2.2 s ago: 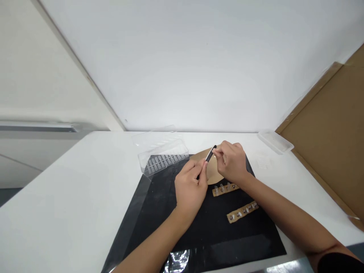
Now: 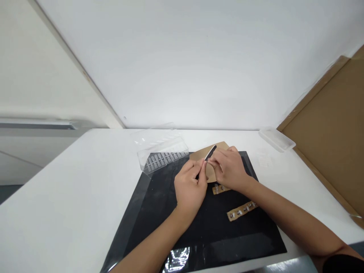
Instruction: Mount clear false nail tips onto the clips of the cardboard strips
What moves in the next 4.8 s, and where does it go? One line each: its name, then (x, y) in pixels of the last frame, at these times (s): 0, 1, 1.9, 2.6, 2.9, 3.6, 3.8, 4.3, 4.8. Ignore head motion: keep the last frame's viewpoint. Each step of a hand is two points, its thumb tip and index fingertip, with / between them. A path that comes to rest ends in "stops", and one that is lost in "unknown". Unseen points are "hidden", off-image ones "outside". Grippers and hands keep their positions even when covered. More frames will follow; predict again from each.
black nail file: (203, 165) (203, 164) (202, 162) (166, 173) (151, 194) (152, 205) stops
clear false nail tip: (208, 161) (209, 159) (212, 149) (224, 167) (225, 174) (226, 184) stops
left hand: (206, 162)/(209, 177) (206, 162)/(209, 177) (205, 163)/(209, 177) (175, 170)/(176, 165) (159, 189)/(160, 190) (224, 184)/(227, 184) (227, 187)/(229, 186) (228, 189)/(226, 188) (227, 189)/(225, 190)
right hand: (212, 156)/(216, 162) (212, 154)/(217, 161) (214, 151)/(218, 159) (227, 165)/(233, 171) (230, 174)/(238, 181) (229, 185)/(240, 196) (229, 186)/(241, 198) (225, 190)/(230, 184) (225, 196)/(230, 187)

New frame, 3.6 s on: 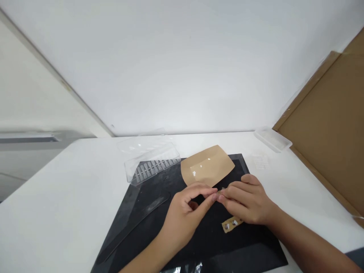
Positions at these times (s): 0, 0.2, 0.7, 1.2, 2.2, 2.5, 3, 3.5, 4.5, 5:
clear false nail tip: (218, 194) (221, 195) (219, 196) (218, 196) (230, 186) stops
left hand: (215, 195)/(219, 195) (219, 198)/(221, 196) (220, 200)/(219, 199) (220, 199)/(218, 200) (211, 196)/(213, 207) (210, 196)/(213, 210) (211, 197)/(212, 211) (207, 199)/(207, 212) stops
right hand: (221, 196)/(233, 208) (221, 197)/(235, 210) (217, 201)/(223, 193) (217, 208)/(223, 197) (231, 197)/(233, 188) (230, 197)/(230, 189) (230, 196)/(230, 188) (230, 196)/(230, 189) (230, 195)/(232, 190) (230, 199)/(230, 186)

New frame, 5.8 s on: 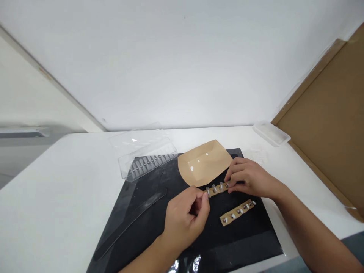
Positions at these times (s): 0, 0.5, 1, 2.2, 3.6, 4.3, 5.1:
black nail file: (130, 221) (130, 221) (130, 221) (130, 221) (130, 221) (143, 206) (159, 171)
clear false nail tip: hidden hidden hidden (188, 194) (215, 193) (237, 152) (242, 148)
left hand: (205, 194)/(204, 207) (205, 194)/(204, 207) (192, 183)/(192, 195) (183, 193)/(182, 199) (211, 199)/(215, 202) (153, 196)/(145, 187) (165, 175)/(161, 178)
right hand: (227, 192)/(231, 191) (227, 187)/(229, 190) (228, 186)/(231, 191) (230, 188)/(233, 187) (219, 201)/(223, 197) (238, 152)/(239, 155) (245, 152)/(240, 153)

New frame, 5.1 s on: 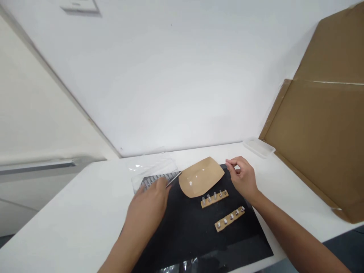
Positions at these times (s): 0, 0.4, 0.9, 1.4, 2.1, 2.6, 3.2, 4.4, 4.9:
black nail file: (164, 186) (193, 183) (189, 181) (187, 182) (188, 178) (188, 180) stops
clear false nail tip: (226, 161) (217, 171) (209, 171) (205, 167) (200, 170) (199, 173) (200, 168) (199, 173) (199, 173)
left hand: (168, 187)/(165, 191) (197, 185)/(197, 186) (197, 182)/(202, 179) (196, 184)/(200, 177) (195, 182)/(198, 181) stops
right hand: (228, 163)/(226, 164) (220, 173)/(218, 175) (213, 172)/(211, 176) (207, 168)/(208, 175) (202, 170)/(203, 177) (201, 169)/(204, 177) (201, 169)/(205, 178) (200, 170)/(203, 176) (200, 169)/(203, 175)

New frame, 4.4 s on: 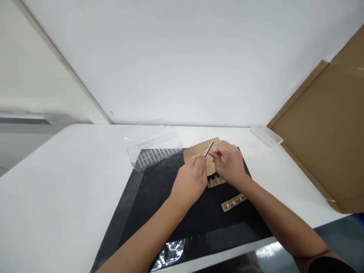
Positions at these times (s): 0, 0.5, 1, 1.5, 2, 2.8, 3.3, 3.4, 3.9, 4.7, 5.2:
black nail file: (204, 158) (203, 158) (203, 158) (203, 158) (201, 159) (157, 183) (151, 200) (150, 204) stops
clear false nail tip: (209, 152) (209, 152) (208, 154) (207, 154) (206, 154) (218, 153) (211, 171) (214, 172) (215, 173) (215, 176) (215, 177)
left hand: (204, 161)/(206, 162) (203, 161)/(206, 163) (203, 162)/(206, 162) (202, 163)/(204, 162) (201, 162)/(204, 161) (162, 181)/(165, 175) (198, 173)/(198, 177) (210, 172)/(210, 176) (216, 173)/(215, 176) (215, 178)/(210, 182) (213, 178)/(209, 183)
right hand: (211, 148)/(213, 156) (211, 147)/(213, 155) (210, 149)/(213, 157) (211, 149)/(212, 155) (210, 151)/(210, 158) (221, 152)/(226, 158) (216, 170)/(222, 178) (218, 172)/(222, 180) (221, 176)/(223, 183) (215, 179)/(218, 176) (212, 180)/(218, 176)

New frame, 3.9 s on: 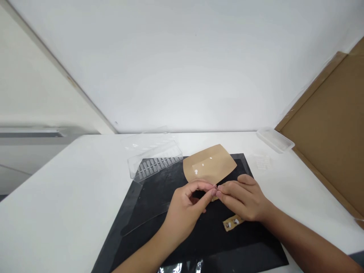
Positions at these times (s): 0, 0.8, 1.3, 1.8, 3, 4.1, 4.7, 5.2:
clear false nail tip: (217, 189) (217, 192) (217, 192) (217, 193) (238, 183) stops
left hand: (217, 190)/(216, 191) (216, 194)/(211, 198) (215, 194)/(210, 199) (215, 194)/(210, 199) (213, 199)/(220, 200) stops
right hand: (222, 192)/(226, 200) (217, 194)/(220, 192) (214, 196)/(220, 191) (214, 198)/(219, 191) (239, 193)/(239, 182) (236, 191)/(238, 181) stops

